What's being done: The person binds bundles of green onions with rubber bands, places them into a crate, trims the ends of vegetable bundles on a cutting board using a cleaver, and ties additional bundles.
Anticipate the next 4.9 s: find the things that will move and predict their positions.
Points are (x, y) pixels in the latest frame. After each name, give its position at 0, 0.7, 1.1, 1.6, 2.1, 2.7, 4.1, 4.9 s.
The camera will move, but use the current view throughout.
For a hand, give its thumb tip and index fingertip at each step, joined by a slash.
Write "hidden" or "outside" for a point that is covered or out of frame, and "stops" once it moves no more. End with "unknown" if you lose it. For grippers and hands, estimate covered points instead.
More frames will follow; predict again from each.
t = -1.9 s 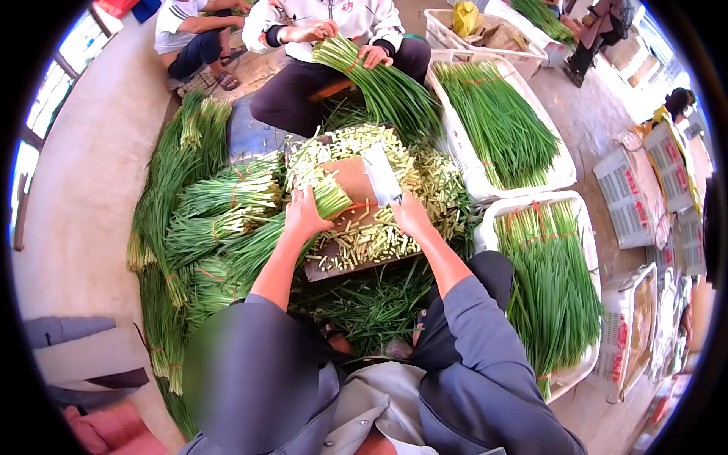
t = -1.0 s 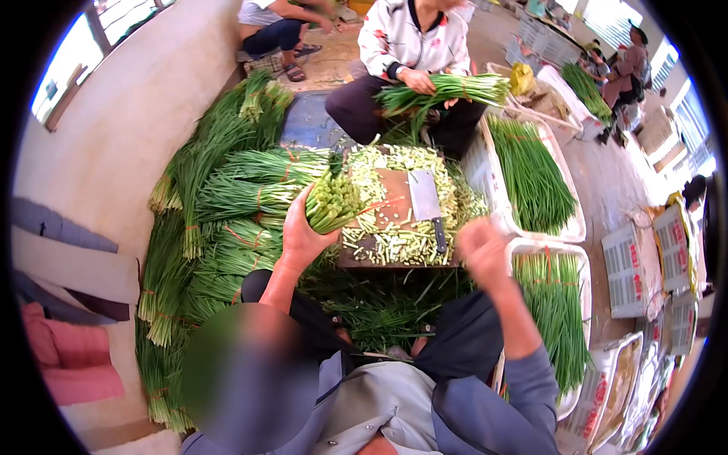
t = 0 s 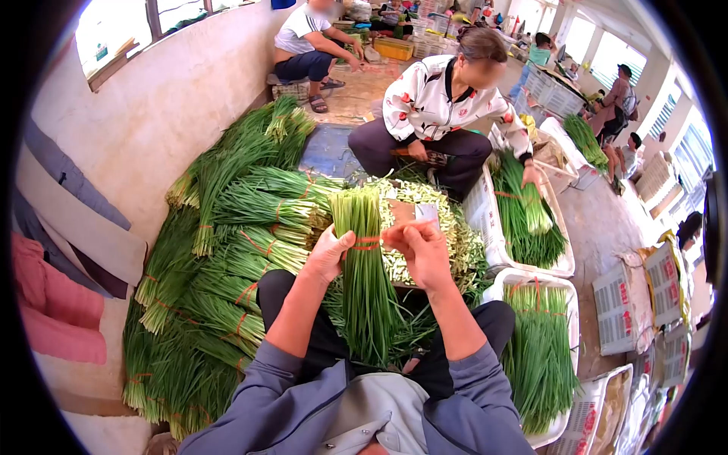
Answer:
green onion bundle with red tie: (365, 271) (383, 274) (380, 281) (370, 286) (383, 262) (350, 226) (284, 214) (289, 213)
left hand: (351, 232)/(362, 218) (367, 225)/(367, 230) (363, 237)/(375, 238) (373, 236)/(375, 241) (406, 272)/(419, 283) (336, 225)/(355, 213) (265, 217)/(284, 202) (275, 213)/(291, 205)
right hand: (409, 226)/(400, 226) (376, 200)/(371, 213) (374, 221)/(376, 234) (358, 254)/(362, 255) (402, 247)/(399, 239) (403, 281)/(402, 260) (312, 217)/(317, 197) (342, 244)/(342, 244)

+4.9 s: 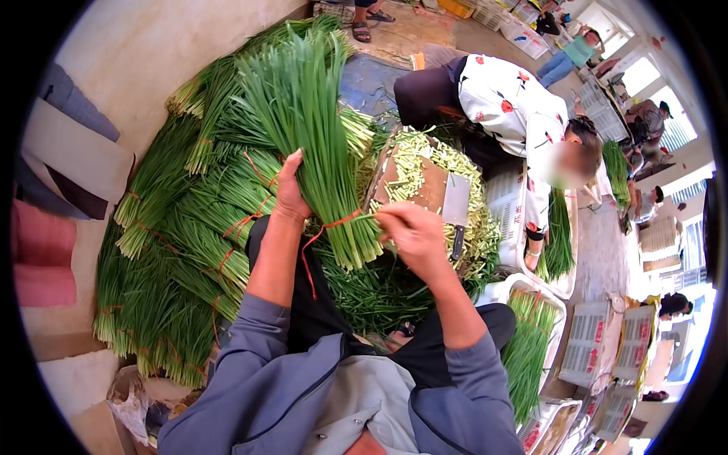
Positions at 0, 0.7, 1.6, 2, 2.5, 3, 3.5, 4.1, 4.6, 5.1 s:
green onion bundle with red tie: (315, 154) (335, 162) (316, 172) (319, 173) (324, 171) (316, 163) (299, 148) (303, 140) (319, 154) (324, 143)
left hand: (298, 149)/(320, 143) (306, 168)/(356, 152) (282, 161)/(337, 152) (284, 162)/(338, 157) (289, 163)/(342, 153) (290, 152)/(313, 145) (278, 140)/(299, 130) (329, 151)/(349, 148) (318, 151)/(331, 146) (290, 149)/(304, 139)
right hand: (381, 217)/(381, 216) (375, 191)/(369, 195) (417, 220)/(414, 217) (394, 239)/(391, 234) (414, 218)/(412, 214) (420, 273)/(418, 275) (405, 310)/(404, 306) (338, 201)/(341, 187) (351, 303)/(352, 301) (361, 272)/(357, 264)

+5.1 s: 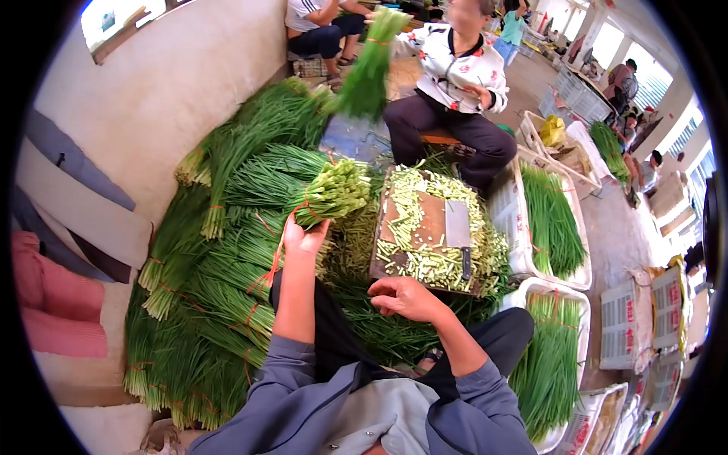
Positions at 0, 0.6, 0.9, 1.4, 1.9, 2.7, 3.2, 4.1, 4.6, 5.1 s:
green onion bundle with red tie: (324, 196) (318, 192) (327, 198) (318, 207) (327, 206) (320, 201) (336, 214) (334, 204) (333, 208) (330, 209)
left hand: (295, 206)/(306, 195) (298, 204)/(307, 193) (301, 203)/(311, 191) (290, 211)/(304, 196) (300, 210)/(313, 199) (293, 213)/(302, 201) (313, 215)/(325, 204) (311, 215)/(320, 203) (314, 218)/(324, 205) (304, 216)/(315, 205)
right hand: (373, 302)/(370, 297) (372, 176)/(370, 171) (364, 170)/(358, 167) (626, 161)/(615, 156) (361, 202)/(364, 191) (410, 282)/(408, 256) (342, 194)/(361, 118) (368, 219)/(369, 208) (354, 221)/(347, 210) (392, 196)/(396, 187)

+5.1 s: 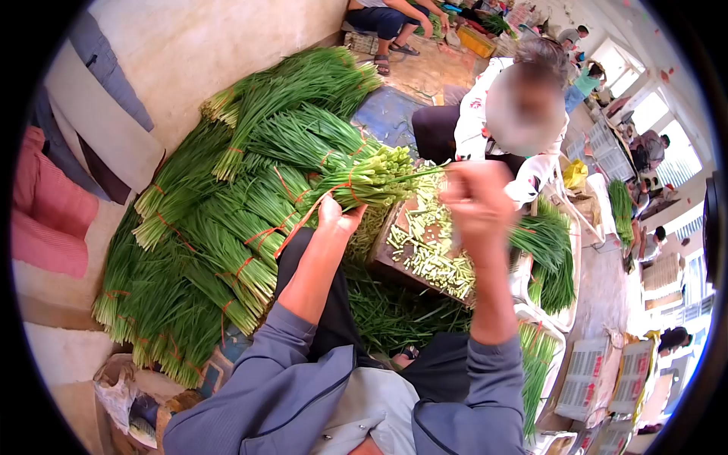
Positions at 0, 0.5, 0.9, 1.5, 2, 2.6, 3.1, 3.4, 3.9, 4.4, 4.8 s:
green onion bundle with red tie: (358, 182) (362, 187) (357, 186) (354, 187) (353, 184) (327, 176) (340, 173) (346, 173) (344, 172) (333, 190) (385, 193)
left hand: (330, 181)/(345, 173) (326, 188)/(342, 181) (328, 189)/(343, 181) (326, 182)/(340, 173) (320, 182)/(336, 174) (312, 176)/(321, 164) (327, 175)/(336, 165) (325, 182)/(339, 169) (323, 177)/(334, 166) (331, 174)/(361, 166) (372, 187)/(393, 186)
right hand: (450, 185)/(456, 178) (430, 225)/(431, 208) (410, 205)/(413, 194) (416, 208)/(411, 206) (435, 204)/(431, 202) (402, 306)/(403, 298) (393, 234)/(393, 225) (361, 213)/(372, 218) (453, 252)/(456, 258) (392, 295)/(392, 289) (421, 242)/(422, 220)

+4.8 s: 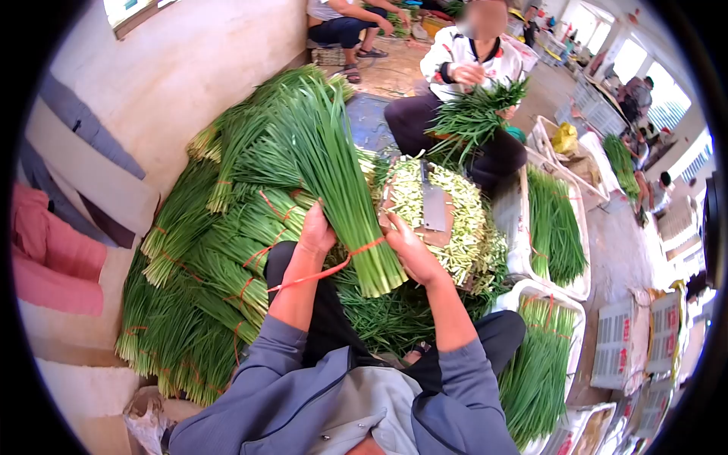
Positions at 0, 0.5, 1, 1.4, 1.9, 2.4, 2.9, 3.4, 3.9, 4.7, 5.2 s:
green onion bundle with red tie: (344, 193) (375, 228) (390, 229) (399, 229) (407, 235) (405, 235) (395, 223) (396, 230) (398, 234) (401, 244) (392, 236)
left hand: (331, 191)/(351, 186) (382, 248)/(379, 233) (390, 273)/(391, 253) (393, 279)/(396, 259) (394, 284)/(399, 264) (392, 281)/(397, 263) (388, 269)/(391, 252) (389, 270)/(390, 252) (389, 271)/(392, 255) (394, 270)/(395, 257) (383, 254)/(385, 248)
right hand: (383, 232)/(388, 212) (378, 264)/(386, 247) (421, 182)/(419, 179) (427, 194)/(428, 196) (435, 188)/(439, 190) (451, 167)/(446, 167) (472, 185)/(466, 185) (395, 217)/(394, 215) (390, 228)/(394, 219) (409, 210)/(412, 204) (433, 287)/(431, 255)

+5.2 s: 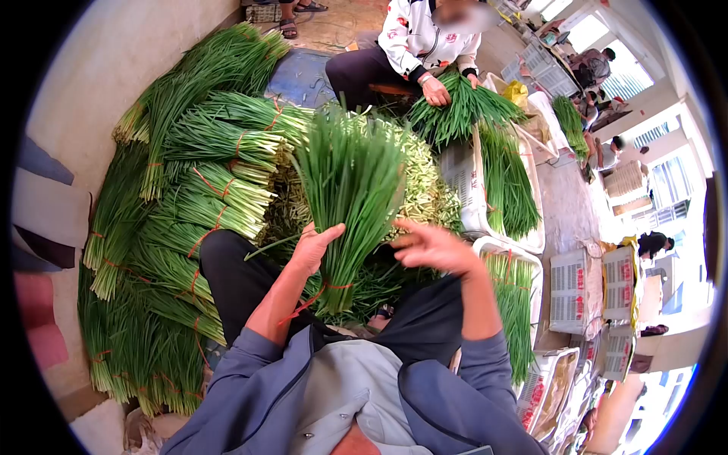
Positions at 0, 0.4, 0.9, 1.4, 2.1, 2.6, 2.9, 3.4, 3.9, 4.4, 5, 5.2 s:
green onion bundle with red tie: (348, 205) (348, 221) (347, 210) (340, 211) (332, 205) (341, 219) (329, 205) (316, 195) (343, 199) (340, 196) (341, 204) (339, 199)
left hand: (341, 226)/(341, 218) (323, 215)/(329, 206) (327, 217)/(340, 212) (329, 218)/(331, 212) (330, 219)/(331, 212) (335, 222)/(335, 217) (328, 218)/(330, 212) (292, 196)/(306, 190) (331, 214)/(329, 205) (329, 216)/(331, 209) stops
right hand: (404, 261)/(396, 224) (382, 207)/(387, 194) (377, 218)/(381, 203) (373, 212)/(388, 197) (370, 171)/(362, 180) (297, 181)/(303, 172) (373, 115)/(363, 120) (417, 270)/(421, 248) (347, 224)/(354, 211) (353, 221)/(366, 201) (376, 226)/(380, 240) (376, 201)/(376, 207)

